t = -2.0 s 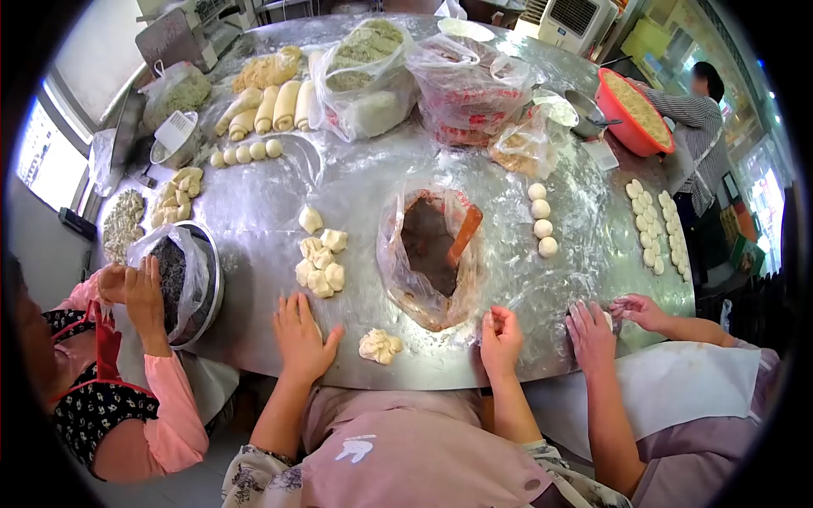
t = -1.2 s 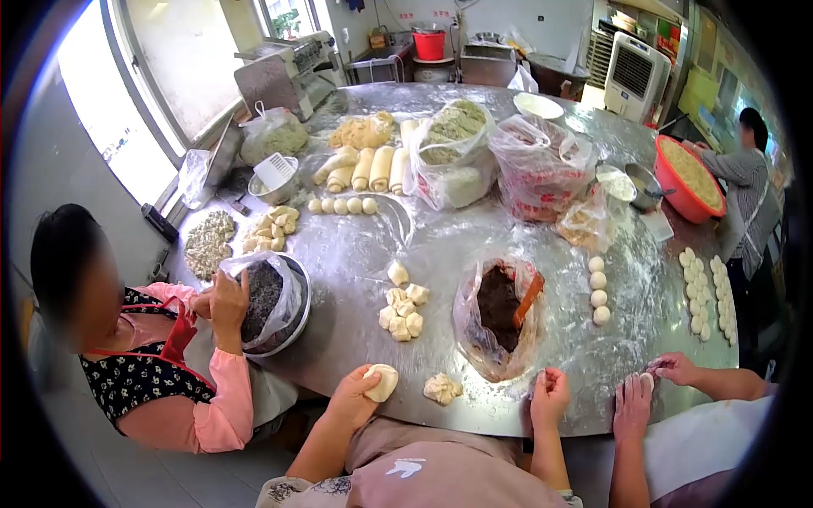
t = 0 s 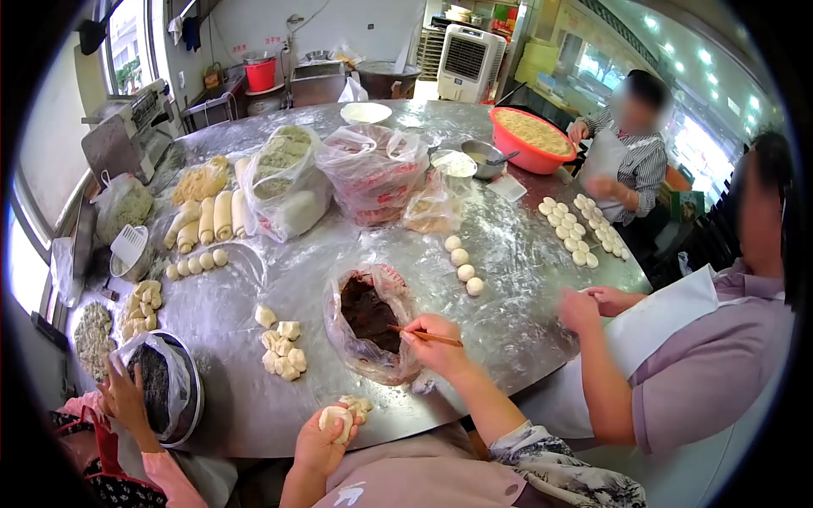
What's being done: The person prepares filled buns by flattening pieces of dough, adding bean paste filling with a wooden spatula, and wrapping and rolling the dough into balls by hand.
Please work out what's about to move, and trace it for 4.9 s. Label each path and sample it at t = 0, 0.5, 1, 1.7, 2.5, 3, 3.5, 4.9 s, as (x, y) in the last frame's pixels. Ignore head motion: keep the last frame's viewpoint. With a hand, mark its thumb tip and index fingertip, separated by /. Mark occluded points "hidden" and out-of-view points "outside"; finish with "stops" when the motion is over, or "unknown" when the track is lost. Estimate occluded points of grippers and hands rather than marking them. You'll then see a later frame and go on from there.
wooden spatula: (429, 337) (447, 332) (437, 348) (406, 332) (428, 294) (430, 285) (420, 275) (421, 287)
piece of white dough: (335, 423) (338, 413) (344, 389) (348, 393) (363, 372) (363, 369) (356, 367) (357, 363)
left hand: (341, 418)/(342, 405) (329, 400)/(341, 395) (338, 376)/(351, 376) (343, 385)/(355, 378) (372, 372)/(374, 360) (366, 365)/(373, 358) (350, 359)/(366, 354) (347, 359)/(364, 346)
right hand: (406, 335)/(412, 332) (420, 322)/(426, 325) (400, 322)/(405, 318) (385, 317)/(388, 314) (401, 290)/(408, 291) (399, 286)/(409, 288) (396, 280)/(408, 279) (421, 277)/(425, 280)

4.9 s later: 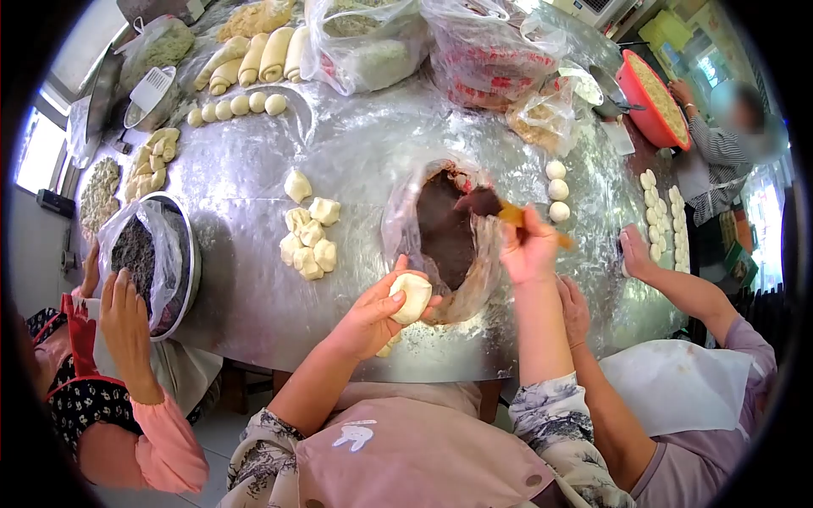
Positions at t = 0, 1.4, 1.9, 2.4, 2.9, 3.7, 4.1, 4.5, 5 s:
wooden spatula: (521, 218) (498, 313) (490, 302) (549, 253) (509, 240) stops
piece of white dough: (409, 298) (394, 280) (398, 292) (383, 287) (395, 299) (411, 310) (408, 327) (412, 315) (412, 310)
left hand: (400, 294)/(424, 274) (373, 255)/(396, 249) (390, 270)/(406, 263) (359, 262)/(390, 253) (400, 290)/(407, 276) (417, 293)/(430, 260) (401, 321)/(417, 309) (328, 341)/(363, 240) (396, 307)/(411, 269)
right hand: (526, 206)/(530, 212) (469, 300)/(490, 303) (459, 294)/(478, 300) (522, 234)/(530, 241) (466, 291)/(492, 273) (435, 297)/(418, 277) (442, 321)/(414, 260) (414, 293)/(403, 282) (441, 329)/(432, 230)

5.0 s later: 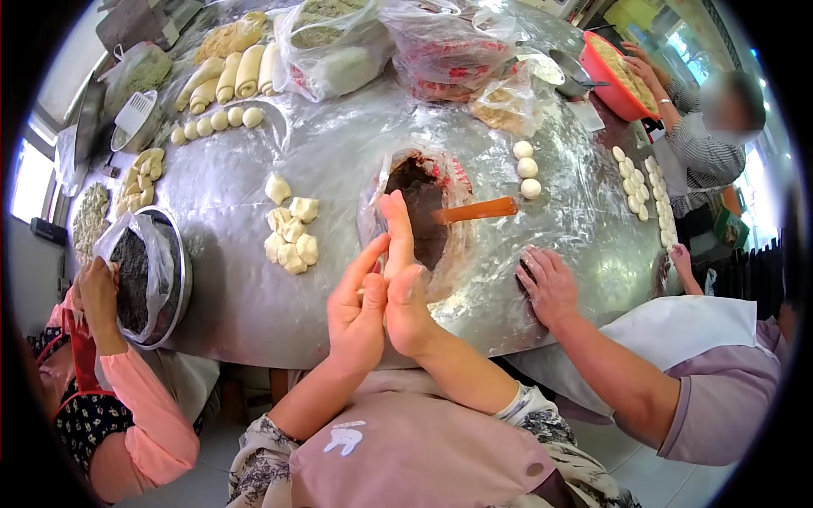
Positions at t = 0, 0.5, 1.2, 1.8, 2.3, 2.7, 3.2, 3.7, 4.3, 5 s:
piece of white dough: (382, 273) (356, 277) (350, 300) (346, 319) (343, 295) (414, 295) (540, 185) (532, 184) stops
piece of white dough: (291, 259) (291, 259) (291, 259) (291, 259) (291, 259) (291, 259) (291, 259) (291, 259) (292, 258) (247, 287)
left hand: (367, 273)/(381, 241) (304, 273)/(336, 233) (316, 280)/(360, 269) (333, 292)/(372, 282) (335, 271)/(379, 273) (380, 278)/(405, 257) (296, 277)/(302, 251) (282, 289)/(293, 269) (275, 257)/(259, 237) (230, 285)/(239, 262)
right hand: (405, 279)/(394, 200) (366, 276)/(353, 268) (356, 303)/(348, 276) (363, 310)/(343, 297) (371, 289)/(347, 293) (438, 271)/(407, 277) (529, 183)/(548, 184) (525, 183)/(556, 173) (477, 285)/(487, 269) (469, 286)/(478, 273)

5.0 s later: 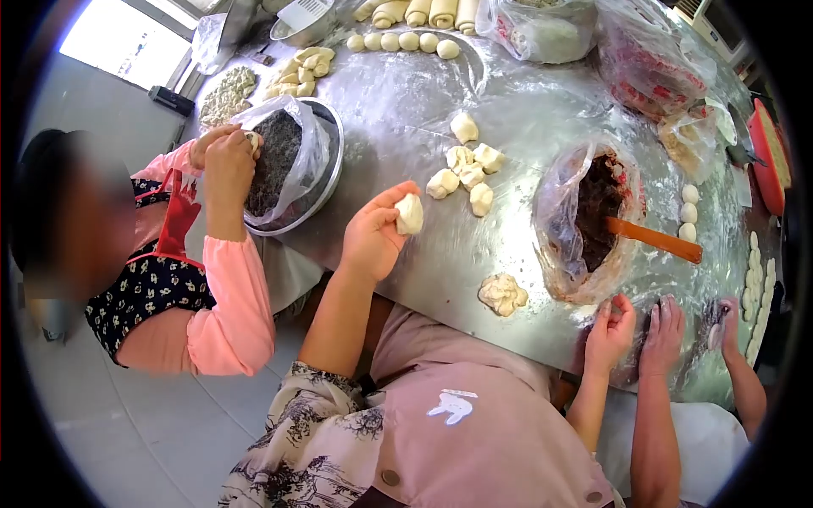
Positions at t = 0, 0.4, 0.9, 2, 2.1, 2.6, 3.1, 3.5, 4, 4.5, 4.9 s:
wooden spatula: (654, 239) (654, 239) (654, 239) (675, 266) (678, 252) (676, 223) (667, 221) (664, 216) (675, 222) (628, 321) (568, 353)
piece of white dough: (408, 213) hidden hidden (409, 268) (402, 271) (526, 278) (560, 279) (558, 279) (562, 278) (556, 258) (558, 255)
left hand: (392, 204)/(409, 185) (447, 234)/(440, 221) (426, 226)/(429, 216) (409, 275)/(413, 254) (399, 277)/(403, 257) (539, 273)/(547, 262) (574, 271)/(578, 272) (573, 269)/(578, 271) (573, 272)/(583, 267) (544, 223)/(574, 234) (548, 224)/(564, 227)
right hand: (607, 303)/(618, 295) (606, 303)/(618, 297) (641, 274)/(659, 261) (666, 242)/(668, 245) (666, 225)/(668, 228) (653, 199)/(656, 204) (641, 200)/(646, 207) (642, 198)/(647, 205) (661, 209)/(664, 214) (605, 302)/(617, 308) (551, 322)/(559, 325)

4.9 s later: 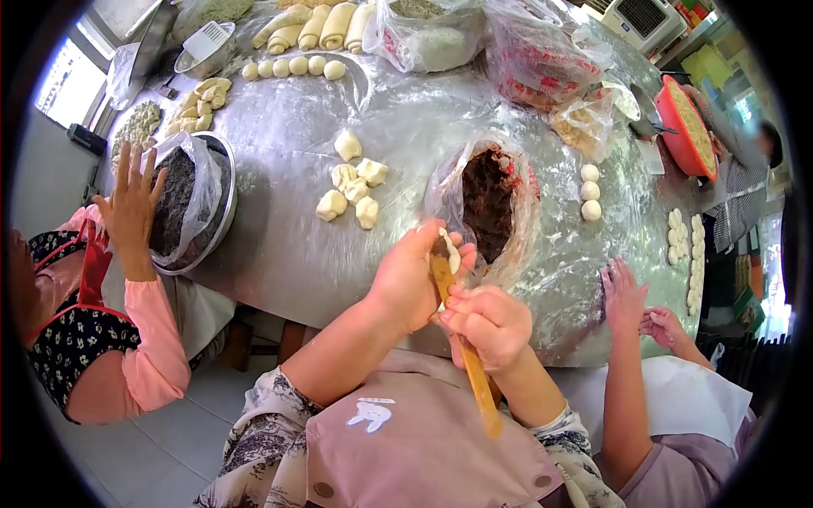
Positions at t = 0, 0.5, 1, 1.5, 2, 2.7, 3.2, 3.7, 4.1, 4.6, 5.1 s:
wooden spatula: (465, 343) (544, 209) (534, 216) stops
piece of white dough: (447, 253) (420, 248) (462, 278) (470, 260) (449, 261) (415, 263) (405, 265) (408, 274) (417, 273) (429, 272) (420, 285)
left hand: (428, 224)/(447, 224) (406, 222)/(432, 216) (452, 246)/(479, 251) (449, 253)/(462, 223) (425, 284)/(458, 226) (426, 237)/(450, 239) (369, 217)/(425, 229) (398, 246)/(436, 256) (416, 251)/(443, 264) (405, 253)/(439, 216) (394, 270)/(448, 234)
right hand: (445, 316)/(452, 318) (507, 206)/(516, 214) (446, 320)/(482, 248) (512, 247)/(479, 229) (451, 251)/(428, 244) (493, 294)/(478, 188) (417, 261)/(401, 256) (435, 267)/(407, 258) (438, 269)/(411, 267) (441, 271)/(429, 253) (462, 265)/(418, 266)

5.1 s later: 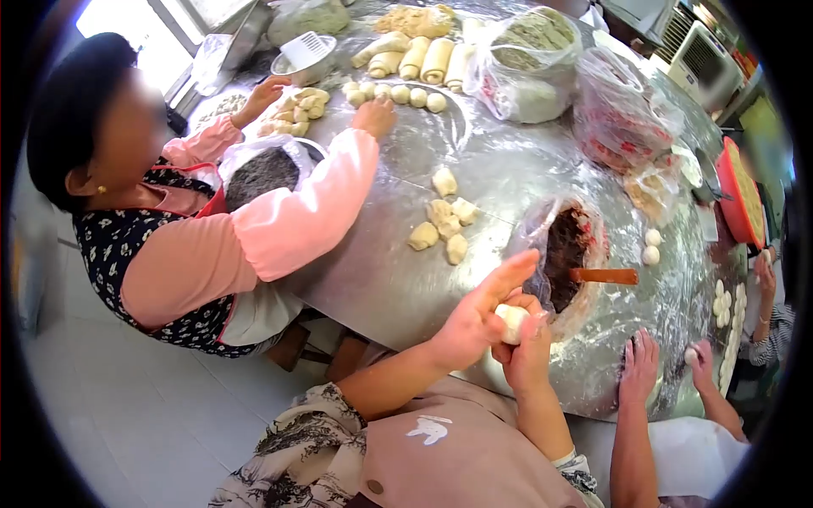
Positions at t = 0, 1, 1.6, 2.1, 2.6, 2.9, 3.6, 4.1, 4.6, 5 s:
wooden spatula: (603, 276) (603, 276) (603, 276) (603, 276) (603, 276) (603, 276) (621, 299) (624, 312) (619, 267) (614, 273)
piece of white dough: (512, 323) (650, 272) stops
piece of white dough: (423, 236) (423, 236) (423, 236) (422, 251) (419, 265) (418, 274) (413, 293) (502, 318) (527, 318) (525, 317)
left hand: (503, 307)/(542, 283) (418, 278)/(424, 268) (416, 264)/(404, 237) (427, 259)/(420, 236) (433, 275)/(429, 275) (437, 290)/(434, 255) (414, 297)/(411, 275) (512, 313)/(521, 312) (537, 317)/(542, 315) (535, 313)/(544, 313)
right hand: (547, 310)/(505, 306) (642, 265)/(656, 273) (626, 310)/(640, 303) (596, 341)/(602, 333) (597, 335)/(600, 329) (602, 305)/(618, 291) (599, 278)/(605, 284) (606, 296)/(615, 299) (594, 253)/(602, 257) (589, 259)/(599, 266)

